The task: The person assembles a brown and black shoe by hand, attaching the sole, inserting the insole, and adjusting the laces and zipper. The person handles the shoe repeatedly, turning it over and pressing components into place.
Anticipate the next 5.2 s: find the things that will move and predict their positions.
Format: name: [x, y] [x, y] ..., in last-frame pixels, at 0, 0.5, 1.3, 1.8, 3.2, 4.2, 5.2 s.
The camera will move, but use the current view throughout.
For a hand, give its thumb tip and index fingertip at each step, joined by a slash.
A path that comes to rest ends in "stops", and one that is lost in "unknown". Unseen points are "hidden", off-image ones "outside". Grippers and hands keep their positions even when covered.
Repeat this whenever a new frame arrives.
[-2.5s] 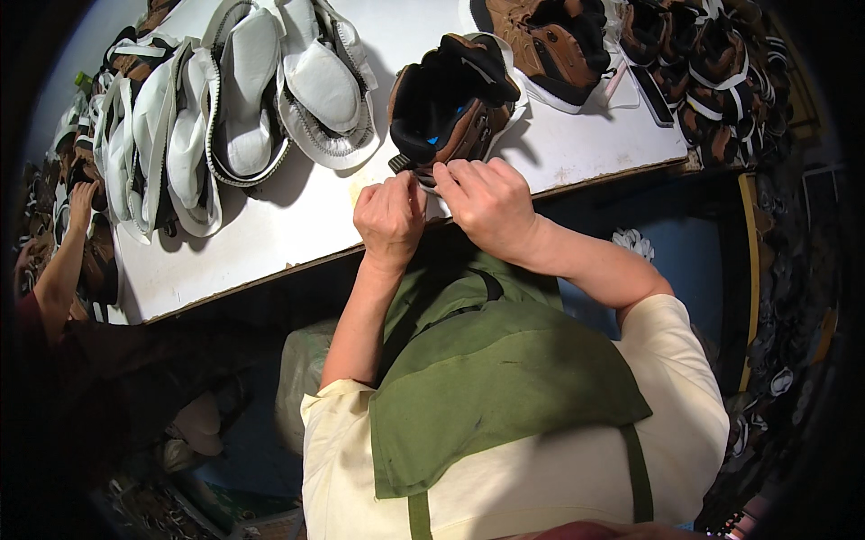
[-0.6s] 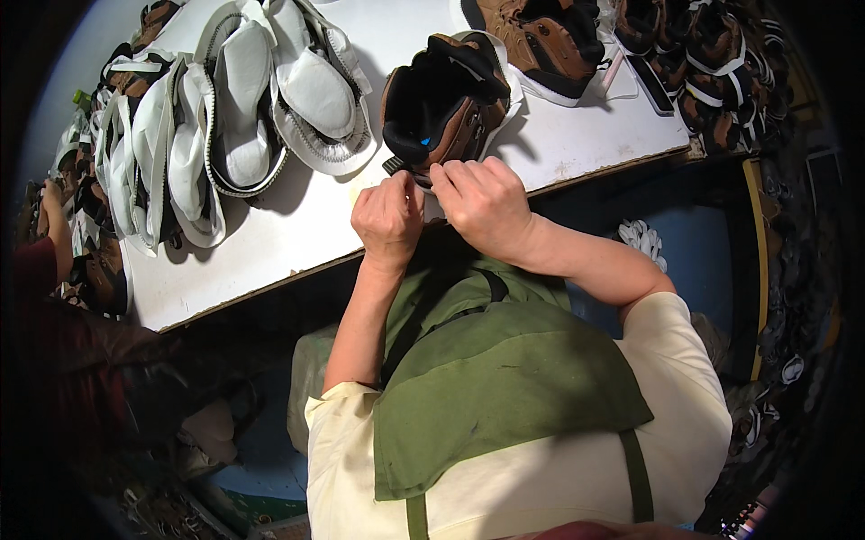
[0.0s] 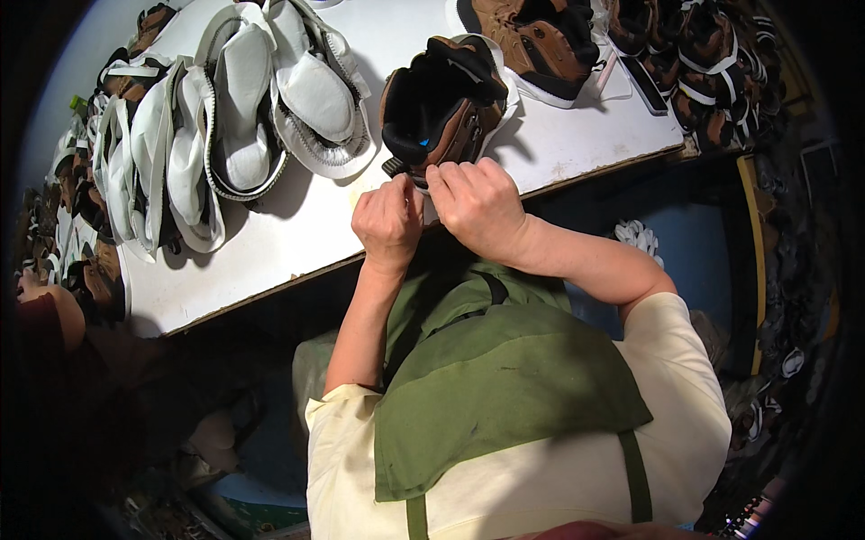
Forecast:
brown and black high-top shoe: [446, 109] [444, 109] [445, 109] [445, 111] [429, 107] [455, 77] [424, 105]
small metal thread snips: [424, 188] [427, 190] [433, 189] [462, 172] [523, 61] hidden [536, 68]
left hand: [407, 185]/[407, 182] [408, 182]/[407, 171] [409, 184]/[410, 176] [391, 190]/[376, 170] [344, 96]/[346, 92] [374, 54]/[408, 68] [401, 163]/[385, 142]
right hand: [445, 191]/[439, 170] [445, 189]/[441, 168] [457, 194]/[454, 180] [469, 189]/[473, 165] [485, 73]/[493, 97] [541, 13]/[534, 24] [495, 88]/[512, 109]

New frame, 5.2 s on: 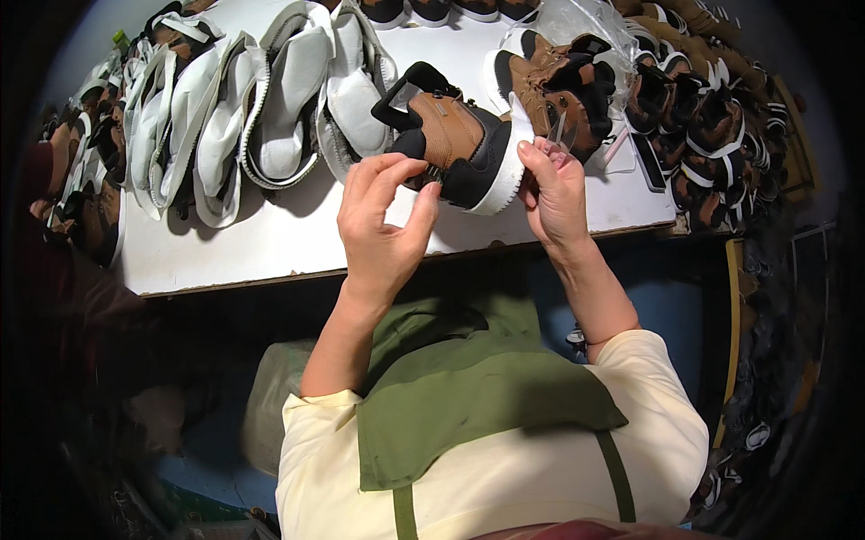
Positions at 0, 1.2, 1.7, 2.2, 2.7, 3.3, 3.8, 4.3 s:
brown and black high-top shoe: [456, 144] [427, 151] [426, 152] [425, 153] [427, 151] [435, 153] stops
small metal thread snips: [557, 132] [509, 124] [507, 125] [505, 125] [506, 123] [500, 130] [499, 135] [497, 142]
left hand: [426, 189]/[419, 167] [402, 196]/[401, 186] [401, 204]/[397, 188] [402, 202]/[400, 193] [403, 200]/[405, 189] [410, 208]/[412, 200] [418, 208]/[413, 197] [425, 203]/[423, 196]
right hand: [519, 143]/[529, 164] [475, 139]/[482, 161] [473, 142]/[480, 164] [471, 142]/[475, 165] [471, 140]/[483, 164] [469, 147]/[482, 166] [471, 149]/[482, 167] [470, 153]/[486, 173]

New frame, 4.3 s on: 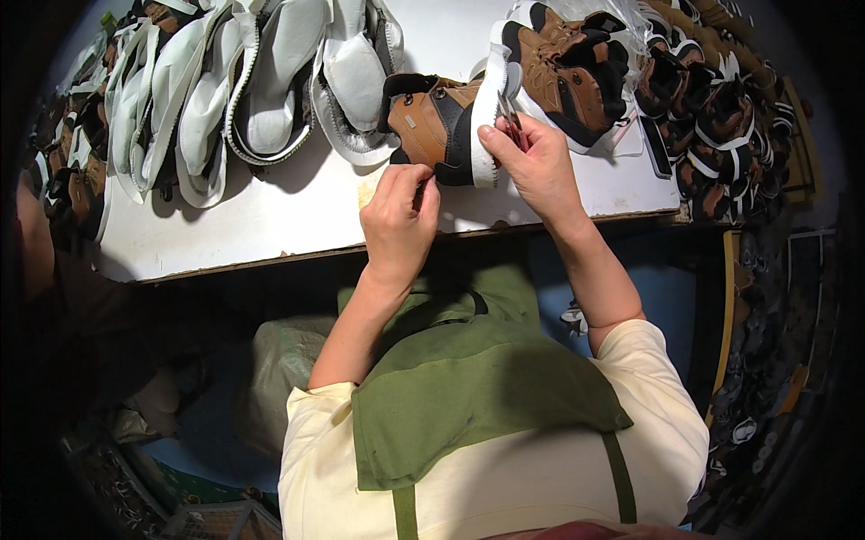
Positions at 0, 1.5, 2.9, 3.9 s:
right hand: [481, 128]/[497, 150] [482, 135]/[496, 149] [471, 197]/[467, 181] [475, 194]/[472, 180]

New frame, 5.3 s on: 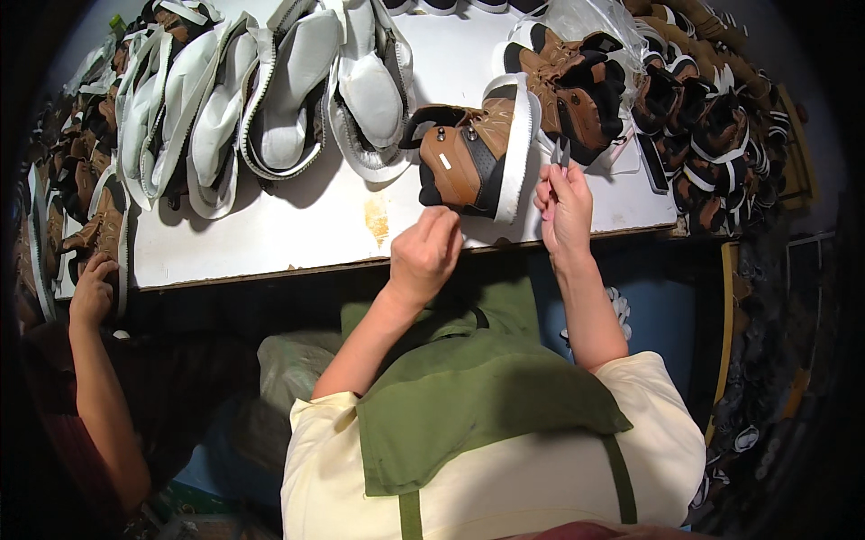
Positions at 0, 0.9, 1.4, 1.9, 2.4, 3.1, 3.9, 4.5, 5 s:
brown and black high-top shoe: [473, 151] [476, 184] [481, 184] [493, 187] [488, 183] stops
small metal thread snips: [561, 155] [558, 192] [553, 206] [543, 174] [531, 138] [535, 142] [540, 147] [534, 137] [571, 141]
left hand: [453, 229]/[454, 218] [452, 209]/[444, 157] [451, 114]/[454, 129] [457, 128]/[445, 144] [471, 111]/[466, 125] [473, 111]/[464, 121] [449, 100]/[454, 115] [449, 105]/[459, 117] [457, 108]/[468, 117]
right hand: [558, 158]/[549, 164] [537, 196]/[536, 194] [539, 209]/[536, 215] [556, 192]/[546, 189] [517, 145]/[535, 153] [523, 152]/[520, 169] [520, 147]/[515, 153] [511, 138]/[515, 150] [550, 134]/[541, 144]

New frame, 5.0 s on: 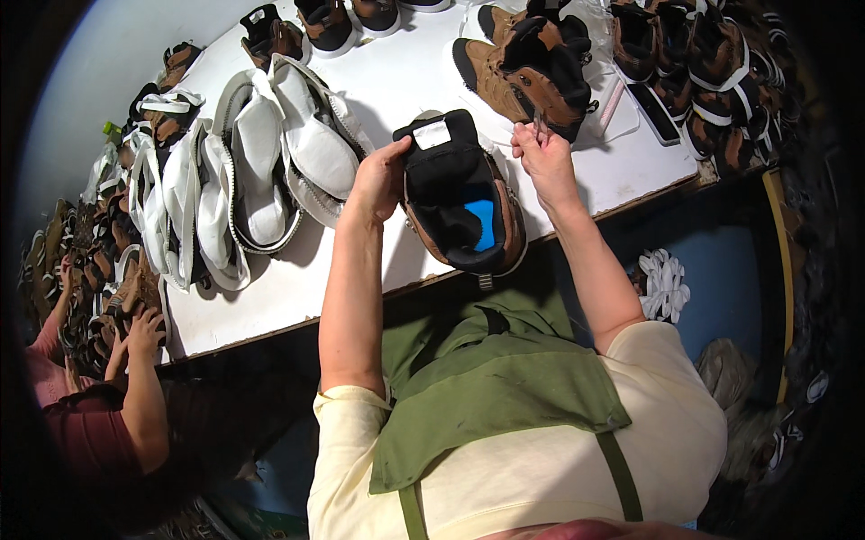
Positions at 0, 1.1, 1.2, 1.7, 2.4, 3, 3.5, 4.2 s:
small metal thread snips: [539, 126] [492, 128] [493, 126] [492, 129] [461, 123] [496, 119] [463, 126] [457, 126]
left hand: [408, 135]/[429, 136] [443, 151]/[438, 140] [409, 147]/[412, 142] [409, 161]/[387, 126] [437, 125]/[437, 129] stops
right hand: [514, 127]/[509, 139] [466, 136]/[470, 151] [466, 138]/[470, 153] [464, 140]/[472, 155] [464, 124]/[460, 117] [484, 128]/[486, 112] [469, 143]/[464, 107] [463, 140]/[460, 112]

